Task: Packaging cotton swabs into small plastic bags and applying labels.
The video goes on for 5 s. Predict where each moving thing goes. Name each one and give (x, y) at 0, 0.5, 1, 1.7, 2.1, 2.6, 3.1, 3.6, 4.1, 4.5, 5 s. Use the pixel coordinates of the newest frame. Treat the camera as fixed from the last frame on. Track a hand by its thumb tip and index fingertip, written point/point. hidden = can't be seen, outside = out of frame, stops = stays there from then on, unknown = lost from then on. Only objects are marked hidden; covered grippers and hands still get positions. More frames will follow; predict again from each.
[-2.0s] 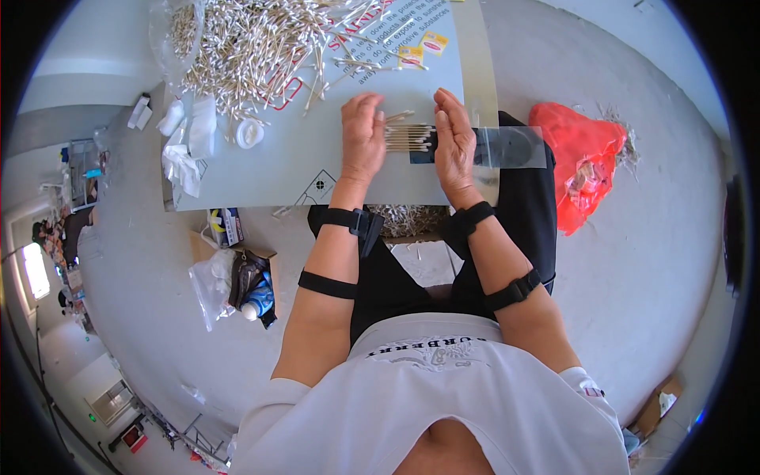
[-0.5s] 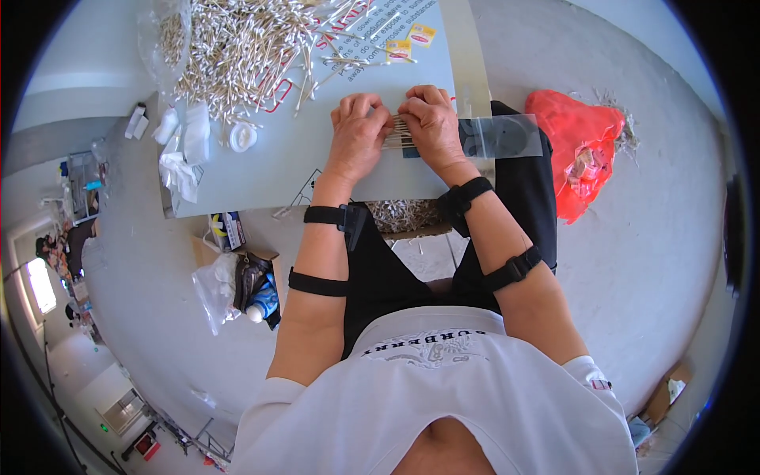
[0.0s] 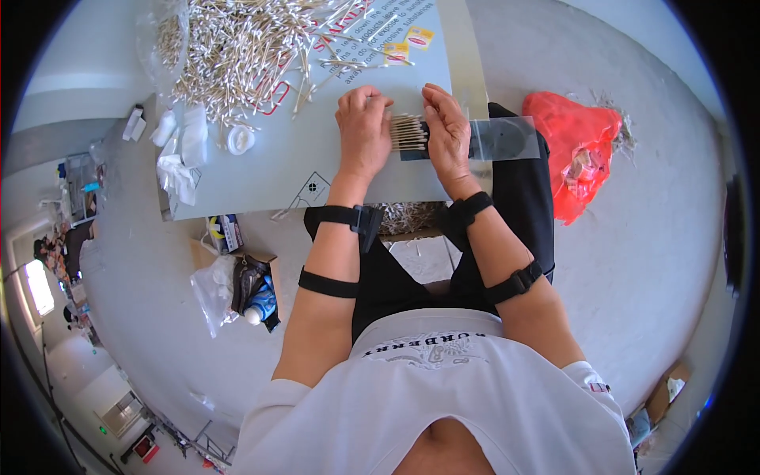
bunch of cotton swabs: (406, 133) (408, 120) (406, 124) (404, 126) (406, 127) (410, 128) (412, 125) (414, 128) (412, 131) (431, 129) (458, 132)
left hand: (389, 119)/(390, 103) (407, 134)/(395, 91) (406, 144)/(390, 102) (403, 138)/(386, 100) (387, 116)/(362, 85) (428, 158)/(405, 108) (425, 156)/(404, 107) (419, 153)/(403, 109) (421, 150)/(402, 107) (446, 153)/(419, 109) (476, 156)/(445, 111)
right hand: (427, 109)/(424, 94) (428, 108)/(423, 95) (427, 101)/(421, 86) (421, 104)/(418, 91) (433, 103)/(426, 88) (434, 146)/(435, 142) (434, 138)/(433, 112) (421, 120)/(423, 92) (427, 143)/(415, 116) (474, 143)/(484, 144) (480, 136)/(487, 139)

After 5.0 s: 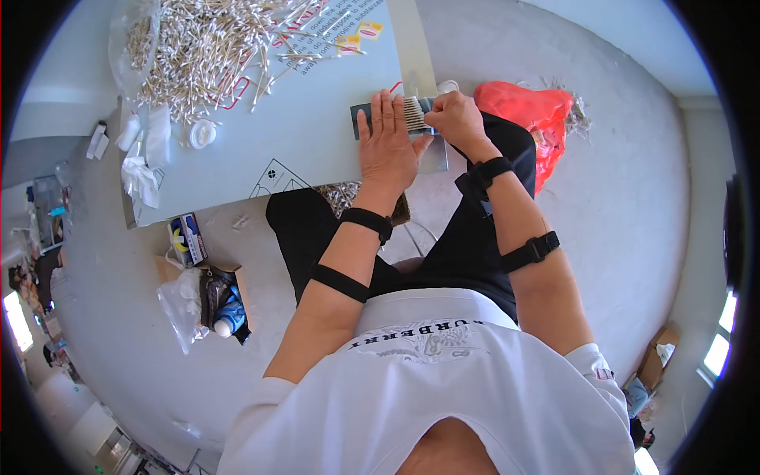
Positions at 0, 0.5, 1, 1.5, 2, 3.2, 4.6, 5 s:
bunch of cotton swabs: (408, 114) (426, 118) (427, 117) (434, 116) (427, 121) (427, 122) (431, 116) (431, 116)
yellow paper label: (348, 44) (348, 44) (348, 44) (348, 44) (348, 44) (379, 62) (430, 116) (429, 118)
left hand: (428, 136)/(395, 96) (437, 141)/(417, 99) (406, 102)/(384, 79) (426, 104)/(403, 77) (323, 59)/(324, 50) (370, 70)/(360, 61) (417, 112)/(410, 100) (420, 143)/(411, 109)
right hand: (431, 117)/(437, 120) (432, 111)/(438, 114) (452, 104)/(443, 110) (446, 107)/(438, 110) (445, 110)/(439, 114) (474, 108)/(472, 110) (440, 104)/(435, 109) (438, 104)/(434, 109)

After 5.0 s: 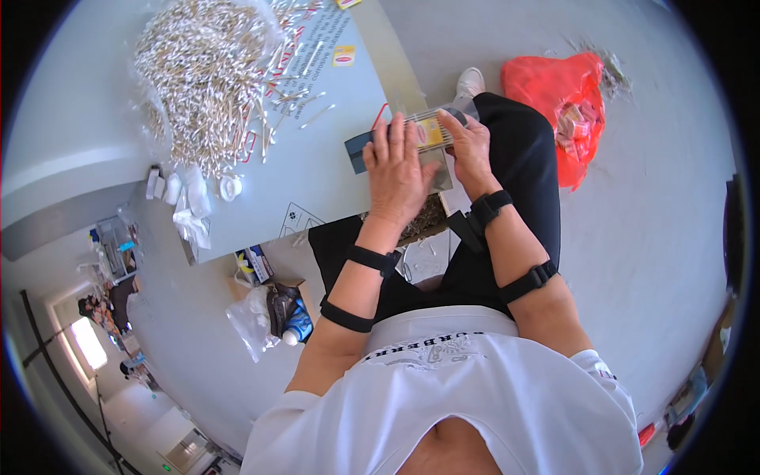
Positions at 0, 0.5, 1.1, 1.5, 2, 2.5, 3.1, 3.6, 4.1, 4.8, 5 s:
bunch of cotton swabs: hidden hidden (311, 93) (331, 112) (350, 131) (353, 133) (355, 135) (354, 145) (354, 148) (347, 152) (347, 152)
left hand: (428, 159)/(409, 126) (321, 130)/(315, 119) (286, 135)/(277, 129) (296, 124)/(292, 121) (355, 150)/(335, 124) (377, 158)/(336, 125) unknown
right hand: (441, 111)/(438, 117) (387, 118)/(389, 104) (324, 85)/(325, 84) (347, 102)/(347, 101) (367, 113)/(363, 106) (370, 122)/(364, 113) (368, 136)/(365, 131) (362, 143)/(363, 141) stops

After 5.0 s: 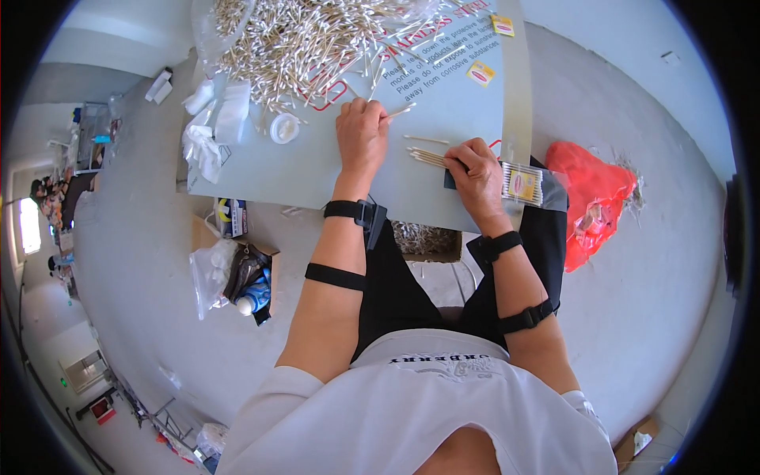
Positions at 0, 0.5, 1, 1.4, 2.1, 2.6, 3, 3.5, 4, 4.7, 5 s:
left hand: (386, 121)/(380, 116) (386, 124)/(384, 119) (392, 116)/(389, 115) (389, 140)/(383, 138) (386, 108)/(384, 102) (366, 109)/(362, 105) (365, 107)/(357, 105) (378, 116)/(372, 114) (415, 136)/(415, 132) (388, 71)/(372, 76) (386, 76)/(372, 78)

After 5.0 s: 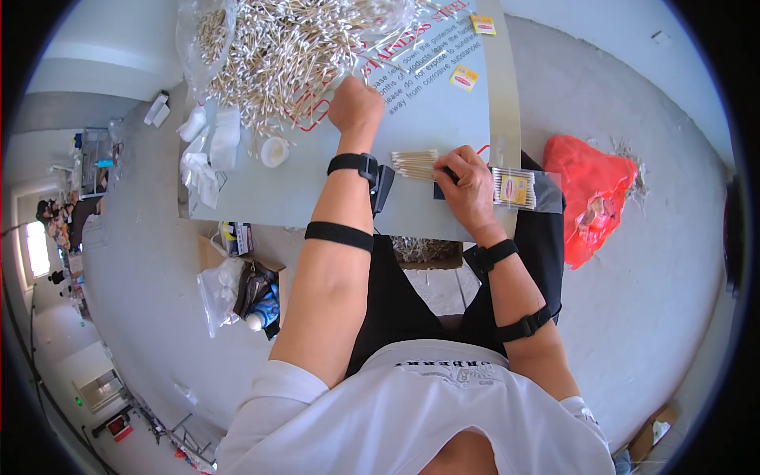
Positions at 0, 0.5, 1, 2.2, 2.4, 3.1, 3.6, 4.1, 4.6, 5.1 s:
bunch of cotton swabs: (414, 164) (416, 163) (417, 163) (416, 163) (418, 162) (416, 164) (414, 164) (424, 159) (434, 162) (440, 170)
left hand: (373, 89)/(360, 92) (389, 115)/(387, 116) (396, 115)/(392, 114) (400, 111)/(394, 110) (401, 130)/(393, 131) (358, 82)/(348, 85) (367, 105)/(364, 104) (414, 144)/(411, 133) (441, 179)/(426, 133) (420, 147)/(404, 119)
right hand: (440, 174)/(442, 169) (440, 172)/(442, 168) (440, 172)/(442, 168) (438, 171)/(441, 168) (438, 171)/(441, 167) (439, 174)/(441, 169) (439, 173)/(442, 169) (443, 168)/(444, 161) (473, 156)/(469, 140) (466, 146)/(458, 128)

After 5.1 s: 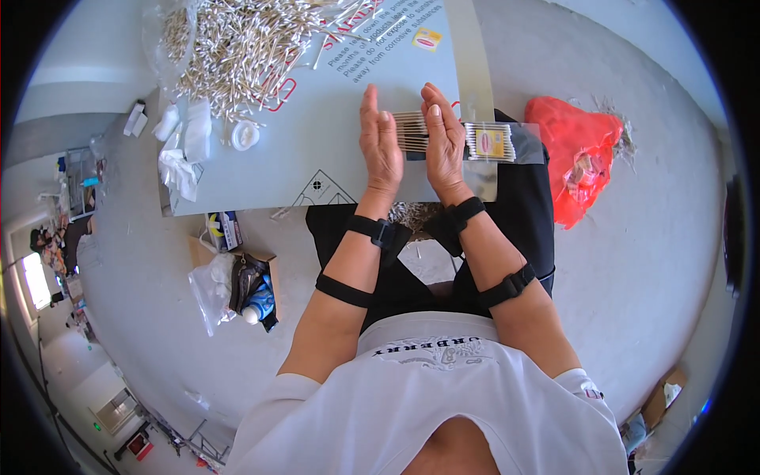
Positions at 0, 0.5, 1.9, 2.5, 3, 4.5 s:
bunch of cotton swabs: (410, 132) (410, 139) (469, 142) (489, 142) (473, 142) (473, 142)
left hand: (386, 111)/(370, 87) (417, 157)/(396, 110) (456, 138)/(436, 100) (474, 123)/(459, 96) (319, 79)/(300, 64) (334, 106)/(325, 96)
right hand: (435, 105)/(425, 90) (425, 145)/(411, 113) (523, 121)/(510, 122) (503, 121)/(492, 125) (480, 128)/(482, 119) (405, 108)/(408, 108)

